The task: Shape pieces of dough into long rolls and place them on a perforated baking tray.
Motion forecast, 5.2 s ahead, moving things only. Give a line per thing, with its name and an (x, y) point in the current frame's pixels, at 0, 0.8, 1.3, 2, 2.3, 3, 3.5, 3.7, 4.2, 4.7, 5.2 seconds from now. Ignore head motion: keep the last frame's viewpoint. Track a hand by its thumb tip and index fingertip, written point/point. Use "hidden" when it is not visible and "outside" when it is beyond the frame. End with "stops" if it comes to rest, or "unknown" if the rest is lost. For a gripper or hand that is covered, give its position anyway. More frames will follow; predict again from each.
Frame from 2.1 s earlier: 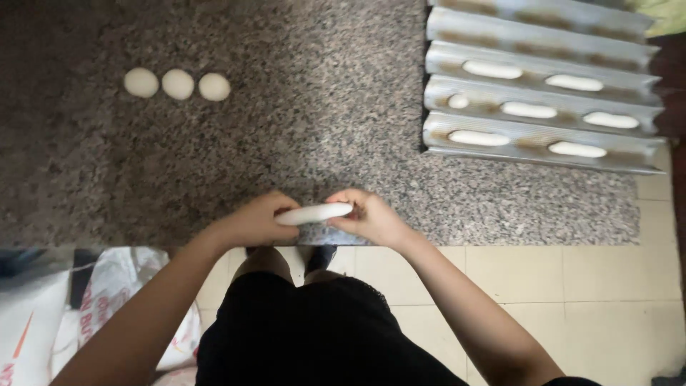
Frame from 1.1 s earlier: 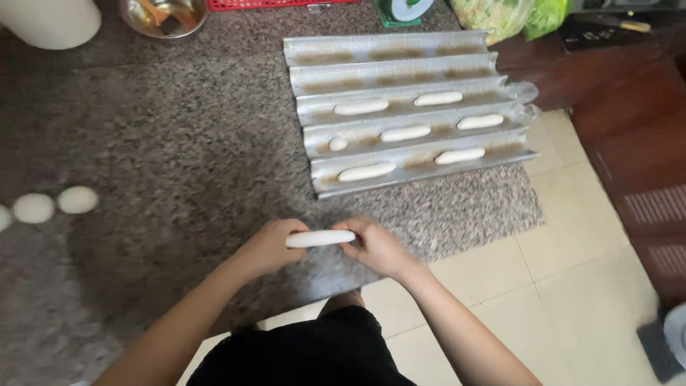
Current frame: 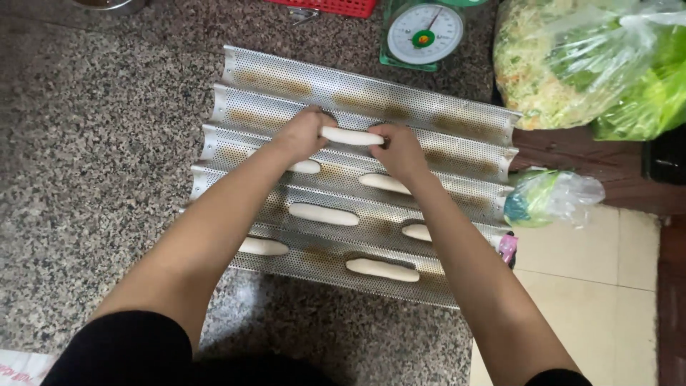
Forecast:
white dough roll: (353, 136) (331, 124) stops
white dough piece: outside outside outside outside outside outside outside outside outside outside (1, 276)
left hand: (324, 142)/(337, 132) (258, 171)/(266, 159) (41, 196)/(46, 186) outside outside outside outside outside outside outside outside
right hand: (373, 148)/(368, 131) (355, 177)/(354, 164) (138, 237)/(126, 232) outside outside outside outside outside outside outside outside

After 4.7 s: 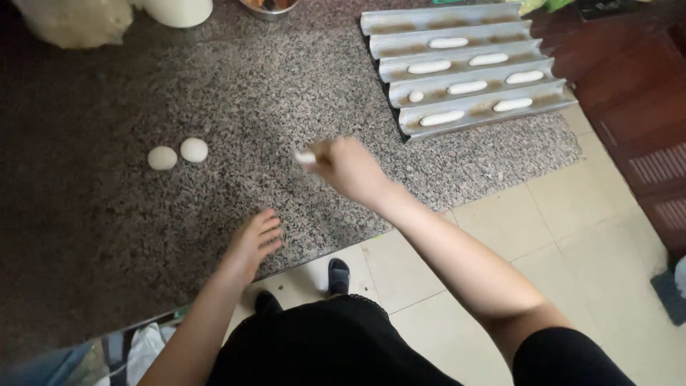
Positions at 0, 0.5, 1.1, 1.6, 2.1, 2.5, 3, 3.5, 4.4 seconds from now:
white dough piece: (307, 158) (304, 197) (297, 187) (302, 198) (300, 198) (294, 199) (299, 201) (301, 202) hidden
left hand: (266, 213)/(273, 214) (282, 226)/(285, 219) (310, 204)/(300, 185) (301, 210)/(288, 184) (301, 213)/(292, 194) (307, 222)/(299, 203) (312, 222)/(301, 200) (311, 223)/(297, 197) (319, 207)/(290, 195)
right hand: (305, 170)/(301, 163) (320, 233)/(310, 228) (316, 197)/(302, 182) (312, 192)/(297, 181) (315, 193)/(302, 183) (318, 211)/(300, 198) (322, 213)/(303, 198) (321, 212)/(301, 196) (304, 230)/(287, 201)

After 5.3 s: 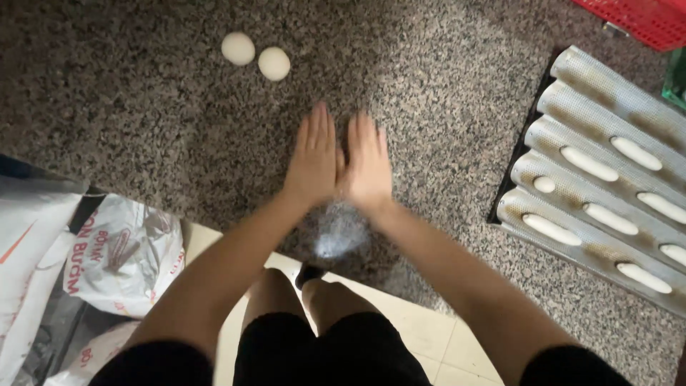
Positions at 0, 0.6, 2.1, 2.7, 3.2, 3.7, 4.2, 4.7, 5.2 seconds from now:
white dough piece: hidden (345, 169) (342, 234) (348, 278) outside outside outside (674, 366) outside
left hand: (350, 160)/(331, 119) (357, 155)/(334, 104) (313, 258)/(322, 223) (320, 278)/(337, 260) outside/(458, 383) outside outside (666, 374)/(657, 347) (683, 295)/outside
right hand: (336, 153)/(349, 120) (341, 135)/(357, 104) (355, 270)/(369, 227) (359, 302)/(373, 281) outside outside outside outside/(679, 363) outside

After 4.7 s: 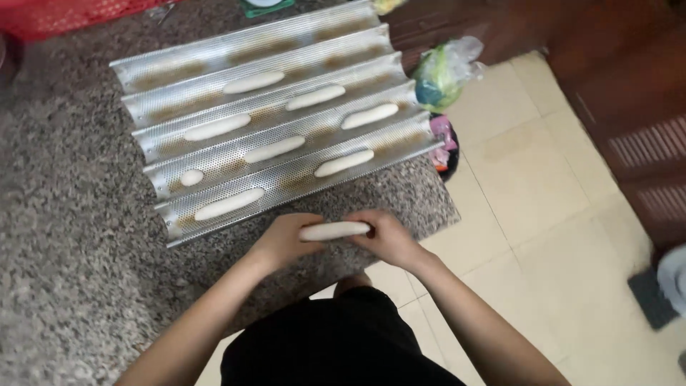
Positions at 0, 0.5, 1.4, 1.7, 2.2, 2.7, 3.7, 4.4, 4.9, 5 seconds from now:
white dough piece: (334, 231) (333, 143) (346, 62) (345, 63) (341, 65) (336, 58) stops
left hand: (321, 247)/(321, 224) (318, 163)/(318, 142) (330, 75)/(330, 62) (330, 75)/(329, 62) (310, 80)/(313, 70) (293, 138)/(301, 126) outside outside (51, 337)/(62, 317) (79, 322)/(90, 304)
right hand: (352, 238)/(345, 221) (355, 148)/(347, 133) (367, 69)/(360, 57) (366, 71)/(360, 59) (367, 68)/(365, 59) (370, 79)/(367, 72) (133, 352)/(120, 355) outside (133, 297)/(120, 287) (194, 297)/(185, 287)

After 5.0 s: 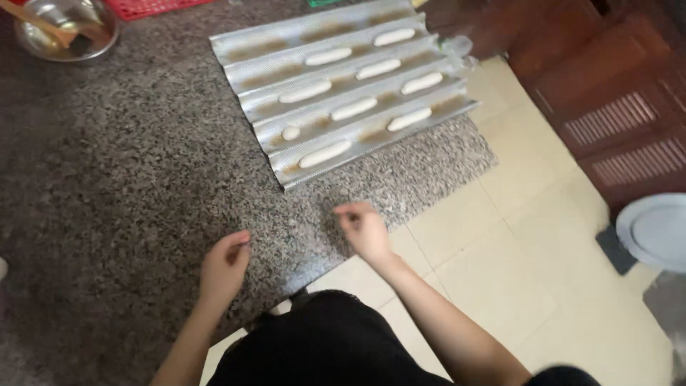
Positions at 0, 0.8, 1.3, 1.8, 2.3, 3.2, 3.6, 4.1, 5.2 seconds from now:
white dough roll: (328, 56) (328, 56) (328, 56) (341, 62) (334, 62) stops
white dough piece: (394, 36) (394, 36) (394, 36) (394, 36) (394, 36) (420, 40) (417, 42) (401, 41) (401, 41)
left hand: (246, 251)/(247, 239) (300, 139)/(299, 130) (325, 65)/(326, 50) (323, 74)/(324, 64) (317, 76)/(320, 64) (405, 49)/(405, 41) (401, 50)/(404, 40) (395, 81)/(399, 69) (349, 130)/(346, 116)
right hand: (343, 221)/(334, 215) (418, 138)/(414, 134) (378, 50)/(372, 39) (358, 60)/(353, 54) (358, 58)/(351, 50) (430, 44)/(426, 35) (430, 45)/(426, 35) (449, 74)/(446, 67) (382, 110)/(376, 103)

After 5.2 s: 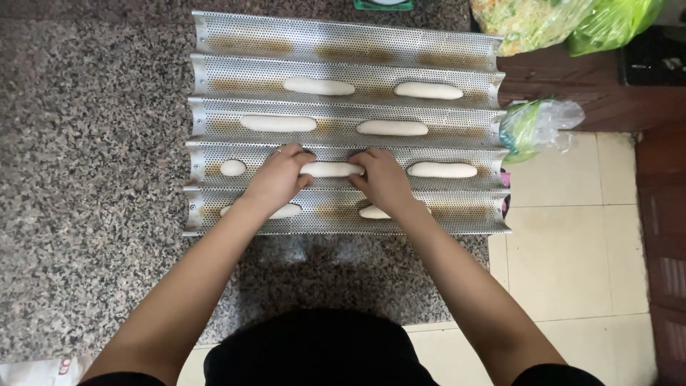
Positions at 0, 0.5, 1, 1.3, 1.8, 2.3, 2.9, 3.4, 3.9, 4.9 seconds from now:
white dough roll: (331, 169) (336, 171) (344, 163) stops
white dough roll: (442, 169) (442, 169) (442, 169) (442, 169) (459, 163) (464, 163) (463, 161) (458, 162) stops
left hand: (308, 181)/(313, 162) (308, 179)/(315, 166) (307, 179)/(315, 158) (324, 178)/(329, 156) (437, 169)/(444, 155) (440, 165)/(448, 155) (434, 167)/(447, 154) (296, 200)/(304, 183) (116, 241)/(120, 223) outside
right hand: (354, 177)/(353, 164) (362, 181)/(361, 168) (411, 168)/(411, 151) (428, 165)/(428, 150) (482, 173)/(481, 155) (489, 169)/(488, 157) (488, 170)/(489, 148) (349, 217)/(345, 209) (171, 243)/(165, 233) (80, 280)/(98, 213)

